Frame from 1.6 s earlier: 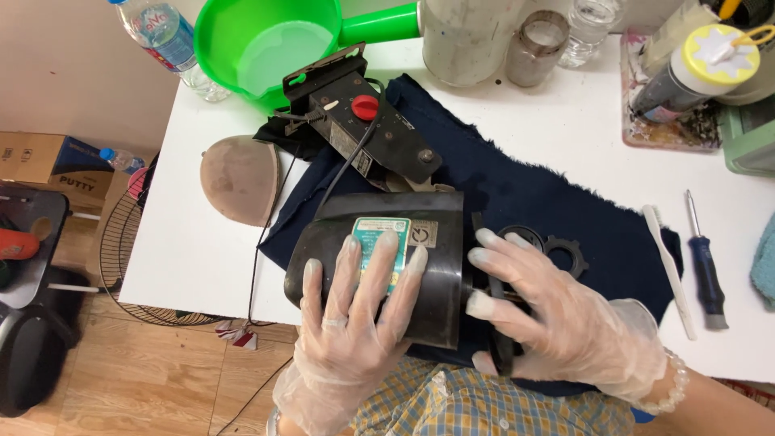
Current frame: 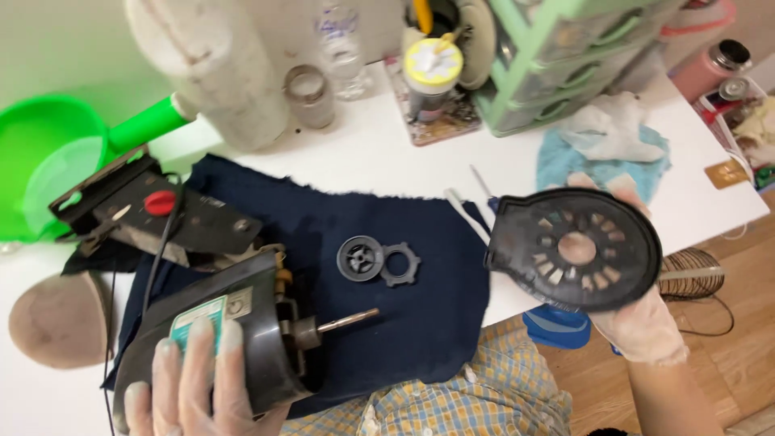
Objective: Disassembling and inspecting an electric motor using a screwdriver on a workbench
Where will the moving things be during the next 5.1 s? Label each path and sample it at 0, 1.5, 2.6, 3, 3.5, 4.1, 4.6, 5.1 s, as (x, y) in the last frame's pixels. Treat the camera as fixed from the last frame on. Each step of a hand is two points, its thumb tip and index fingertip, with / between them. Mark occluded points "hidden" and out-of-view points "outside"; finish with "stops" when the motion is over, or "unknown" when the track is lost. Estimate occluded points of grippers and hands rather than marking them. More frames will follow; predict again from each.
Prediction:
black electric fan motor with mounting bracket: (212, 339) (229, 337) (232, 358) (239, 355) (336, 273) (335, 238) (305, 237) (331, 239)
black vented plastic motor cover plate: (574, 248) hidden hidden hidden hidden (555, 209) stops
left hand: (283, 366)/(231, 322) outside outside/(142, 422) outside/(130, 426) (311, 382)/(273, 368) (327, 339)/(208, 261) (358, 295)/(226, 256) (366, 304)/(249, 266)
right hand: (650, 309)/(611, 189) (514, 305)/(556, 274) (318, 413)/(328, 394) (332, 378)/(351, 362) (418, 231)/(424, 238) (385, 160)/(365, 167) (401, 185)/(406, 169) (510, 230)/(525, 205)

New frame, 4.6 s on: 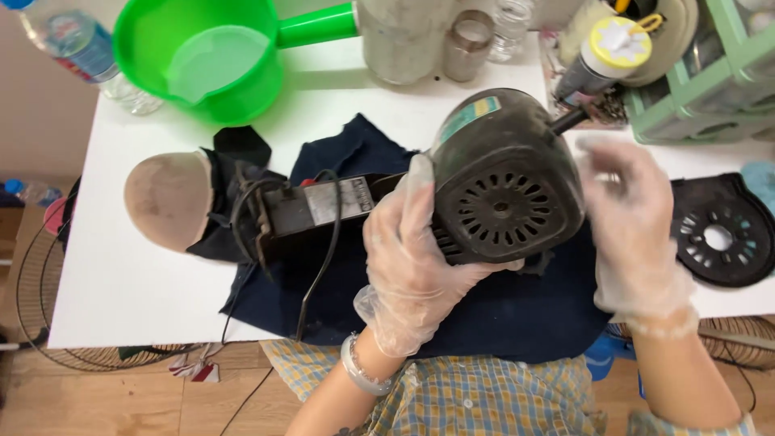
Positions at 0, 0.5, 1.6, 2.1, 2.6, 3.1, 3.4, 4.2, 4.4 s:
black electric fan motor with mounting bracket: (499, 179) (518, 190) (505, 199) (501, 199) (506, 195) (518, 182) (510, 202) (510, 199) (507, 205)
blue-handled screwdriver: (629, 216) (629, 216) (631, 324) (578, 326) (593, 420) outside (609, 346) (557, 321) (553, 289)
left hand: (525, 254)/(420, 174) (517, 266)/(447, 190) (524, 268)/(432, 212) (523, 274)/(433, 210) (496, 248)/(432, 211) (492, 252)/(437, 204) (522, 262)/(441, 213) (528, 273)/(439, 210) (523, 270)/(435, 208)
right hand: (574, 160)/(583, 145) (655, 240)/(677, 220) (623, 373)/(651, 351) (555, 363)/(582, 316) (545, 426)/(529, 412) outside (530, 391)/(636, 354) (579, 370)/(603, 357) (540, 333)/(609, 275)

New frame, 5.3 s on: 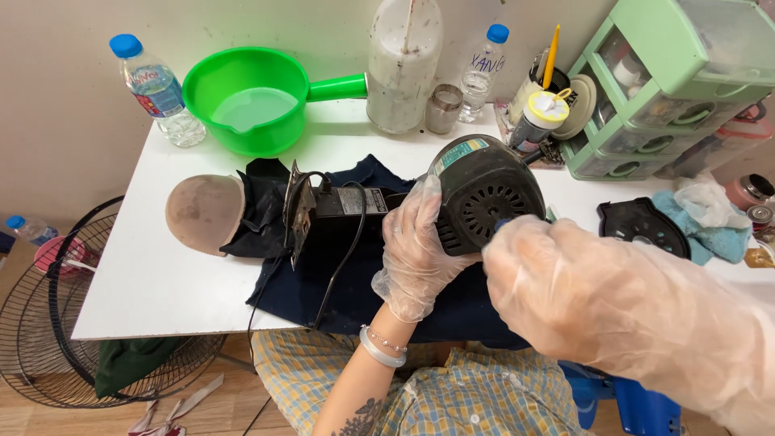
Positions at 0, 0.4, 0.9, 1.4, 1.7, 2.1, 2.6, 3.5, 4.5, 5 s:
black electric fan motor with mounting bracket: (484, 194) (480, 193) (480, 190) (488, 196) (491, 196) (493, 190) (503, 193) stops
blue-handled screwdriver: (504, 225) (511, 223) (519, 232) (530, 242) (530, 230) (545, 240) (550, 245) (560, 236) stops
left hand: (490, 238)/(434, 189) (497, 244)/(434, 192) (494, 242)/(434, 192) (495, 239)/(440, 196) (505, 250)/(439, 196) (471, 230)/(441, 196) (478, 233)/(452, 200) (513, 254)/(455, 199) stops
right hand: (538, 261)/(532, 278) (569, 240)/(527, 207) (527, 264)/(510, 214) (538, 283)/(519, 263) (560, 262)/(545, 237) (516, 271)/(520, 223) (538, 272)/(516, 251) (589, 269)/(583, 263) (598, 251)/(580, 225) (633, 243)/(583, 231)

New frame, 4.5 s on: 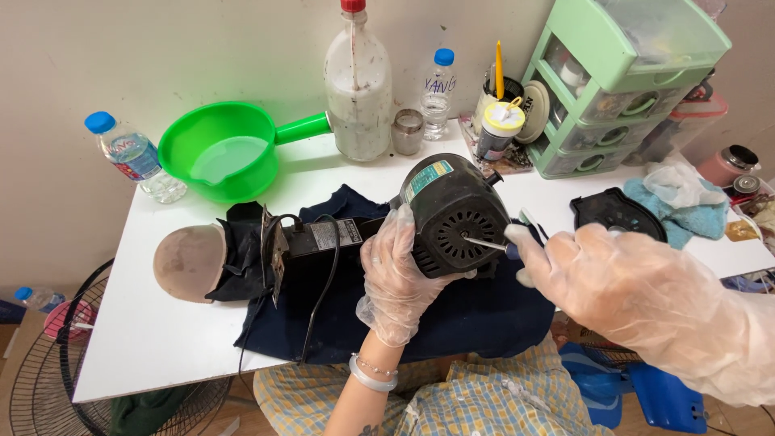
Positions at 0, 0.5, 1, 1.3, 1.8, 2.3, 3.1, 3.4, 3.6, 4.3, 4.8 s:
blue-handled screwdriver: (509, 251) (512, 249) (497, 254) (496, 265) (495, 290) (512, 297) (546, 284) (554, 281) (531, 270) (522, 281) (517, 280)
left hand: (478, 266)/(412, 225) (478, 267)/(412, 225) (478, 264)/(410, 225) (464, 255)/(411, 228) (477, 263)/(413, 221) (475, 254)/(412, 217) (474, 252)/(413, 215) (470, 248)/(413, 214) (481, 256)/(416, 215) stops
right hand: (545, 255)/(524, 232) (576, 243)/(527, 239) (482, 262)/(536, 281) (480, 287)/(505, 304) (470, 339)/(496, 307) (484, 351)/(496, 325) (523, 308)/(524, 288) (510, 268)/(530, 282) (500, 266)/(520, 260) (484, 313)/(492, 267) (504, 302)/(494, 273)

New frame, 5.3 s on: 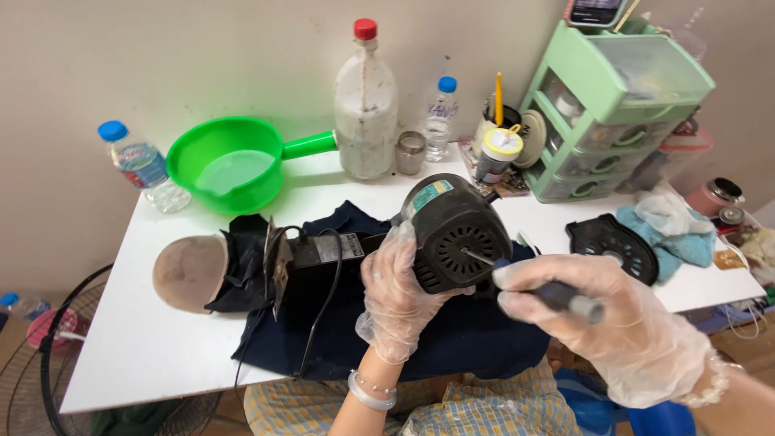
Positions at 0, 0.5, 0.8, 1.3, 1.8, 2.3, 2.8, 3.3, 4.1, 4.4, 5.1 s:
blue-handled screwdriver: (533, 282) (524, 294) (534, 294) (548, 296) (531, 293) (517, 304) (520, 292) (527, 298) (529, 300) (530, 299) (538, 295)
right hand: (514, 308)/(503, 288) (502, 300)/(512, 284) (543, 313)/(515, 319) (554, 311)/(543, 332) (527, 313)/(514, 314) (503, 309)/(499, 289) (498, 302)/(504, 262) (516, 323)/(504, 312) (511, 339)/(499, 299) (513, 312)/(505, 278) (559, 319)/(521, 312)

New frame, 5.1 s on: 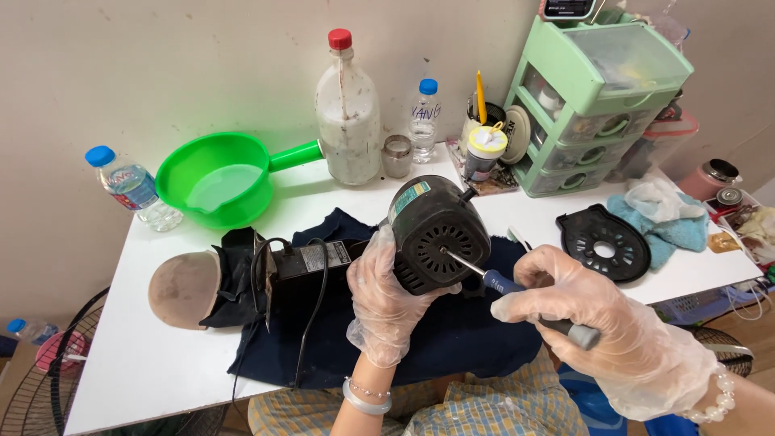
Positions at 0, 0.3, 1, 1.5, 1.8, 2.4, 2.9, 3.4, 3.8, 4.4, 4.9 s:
blue-handled screwdriver: (515, 293) (514, 292) (501, 301) (494, 299) (504, 281) (506, 277) (527, 238) (536, 256) (512, 278) (482, 303) (500, 274)
left hand: (462, 284)/(390, 239) (464, 285)/(390, 241) (463, 284)/(392, 240) (456, 273)/(390, 240) (463, 283)/(389, 237) (461, 285)/(388, 238) (463, 284)/(390, 239) (463, 284)/(392, 240) (464, 283)/(391, 239) (457, 278)/(392, 242) (446, 266)/(393, 239)
right hand: (537, 316)/(497, 311) (531, 313)/(493, 308) (496, 319)/(476, 303) (471, 284)/(469, 267) (486, 298)/(481, 269) (491, 292)/(493, 266) (512, 234)/(521, 234) (533, 268)/(519, 248) (501, 288)/(504, 264) (491, 304)/(462, 296) (467, 294)/(472, 273)

